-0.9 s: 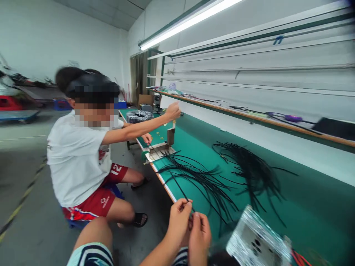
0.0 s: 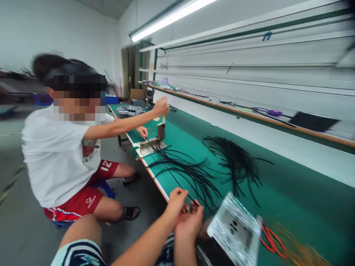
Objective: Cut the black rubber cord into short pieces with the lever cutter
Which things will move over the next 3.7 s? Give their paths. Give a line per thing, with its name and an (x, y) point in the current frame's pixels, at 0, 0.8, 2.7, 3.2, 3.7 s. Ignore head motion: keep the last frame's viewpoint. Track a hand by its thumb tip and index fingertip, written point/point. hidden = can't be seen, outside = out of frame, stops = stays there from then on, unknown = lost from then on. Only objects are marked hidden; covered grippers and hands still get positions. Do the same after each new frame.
left hand: (190, 188)/(184, 197) (190, 193)/(189, 199) (187, 189)/(187, 194) (155, 181)/(157, 182) (130, 168)/(133, 168)
right hand: (202, 204)/(197, 203) (207, 207)/(204, 204) (202, 206)/(198, 203) (202, 186)/(210, 187) (196, 194)/(196, 192)

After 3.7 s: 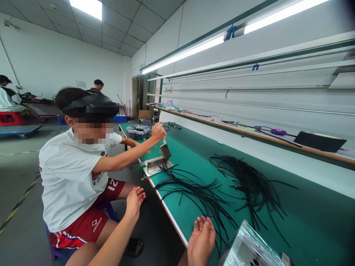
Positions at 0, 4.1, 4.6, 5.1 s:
black rubber cord piece: hidden hidden (159, 174) (169, 190)

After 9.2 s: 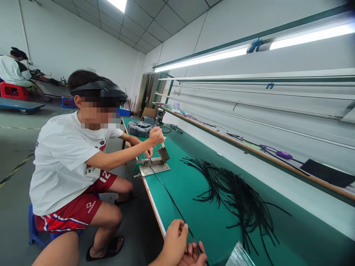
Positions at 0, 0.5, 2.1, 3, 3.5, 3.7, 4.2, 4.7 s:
black rubber cord piece: hidden (153, 189) (168, 207) (178, 209) (177, 205) (178, 209) (182, 210) (188, 210)
left hand: (187, 221)/(186, 228) (159, 188)/(161, 191) (177, 214)/(174, 224) (189, 224)/(186, 233) (189, 221)/(186, 231) (188, 223)/(187, 231) (186, 222)/(184, 223) (154, 192)/(157, 194)
right hand: (206, 251)/(199, 243) (204, 235)/(207, 240) (187, 234)/(182, 233) (208, 251)/(202, 242) (209, 247)/(207, 242) (208, 246)/(207, 241) (209, 251)/(205, 243) (197, 242)/(197, 237)

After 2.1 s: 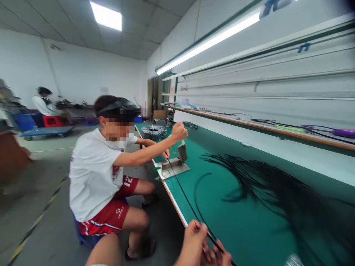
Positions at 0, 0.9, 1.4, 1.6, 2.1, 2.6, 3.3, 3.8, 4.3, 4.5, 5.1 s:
black rubber cord piece: (191, 208) (202, 209) (200, 206) (203, 210) (207, 210) (214, 211) (227, 212) stops
black rubber cord piece: hidden hidden hidden hidden hidden hidden (180, 202) (182, 203) (184, 203) (190, 209) (192, 199)
left hand: (202, 216)/(200, 226) (219, 227)/(216, 236) (217, 223)/(216, 234) (217, 225)/(217, 234) (214, 224)/(213, 225) (173, 193)/(177, 195) (196, 220)/(199, 228) unknown
right hand: (217, 237)/(212, 236) (246, 258)/(237, 247) (247, 254)/(244, 247) (245, 252)/(244, 246) (249, 258)/(241, 249) (231, 247)/(230, 240) (222, 238)/(228, 230) unknown

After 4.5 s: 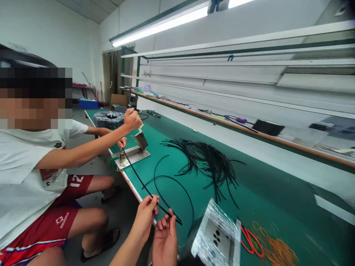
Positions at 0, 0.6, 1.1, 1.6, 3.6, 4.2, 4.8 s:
black rubber cord piece: (149, 192) (152, 183) (156, 183) (157, 184) (152, 186) (171, 184) (171, 184)
black rubber cord piece: hidden hidden hidden hidden hidden (132, 172) (145, 181)
left hand: (158, 195)/(158, 199) (171, 195)/(171, 201) (174, 199)/(173, 208) (175, 199)/(174, 208) (172, 195)/(170, 199) (136, 172)/(139, 175) (158, 201)/(160, 201)
right hand: (176, 217)/(169, 213) (185, 213)/(183, 210) (193, 220)/(189, 212) (191, 216)/(189, 213) unknown

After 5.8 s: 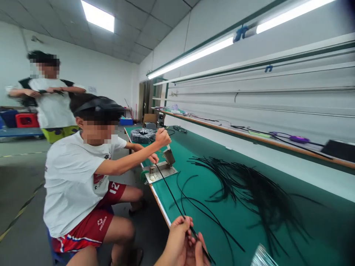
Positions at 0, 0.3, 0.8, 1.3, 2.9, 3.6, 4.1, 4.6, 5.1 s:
black rubber cord piece: (177, 205) (181, 207) (182, 205) (184, 208) (192, 201) stops
black rubber cord piece: hidden hidden hidden hidden (160, 192) (179, 212) (179, 206) (181, 203) (184, 209)
left hand: (190, 215)/(190, 222) (204, 230)/(202, 238) (211, 231)/(205, 244) (206, 230)/(206, 244) (165, 189)/(165, 194) (189, 218)/(186, 226) (196, 223)/(190, 233) (201, 225)/(197, 233) (202, 225)/(199, 236)
right hand: (199, 238)/(193, 232) (219, 250)/(209, 242) (225, 260)/(220, 248) (225, 257)/(221, 249) (214, 240)/(209, 234) (206, 255)/(200, 262) (214, 249)/(206, 240) (220, 256)/(214, 244) (221, 254)/(217, 246)

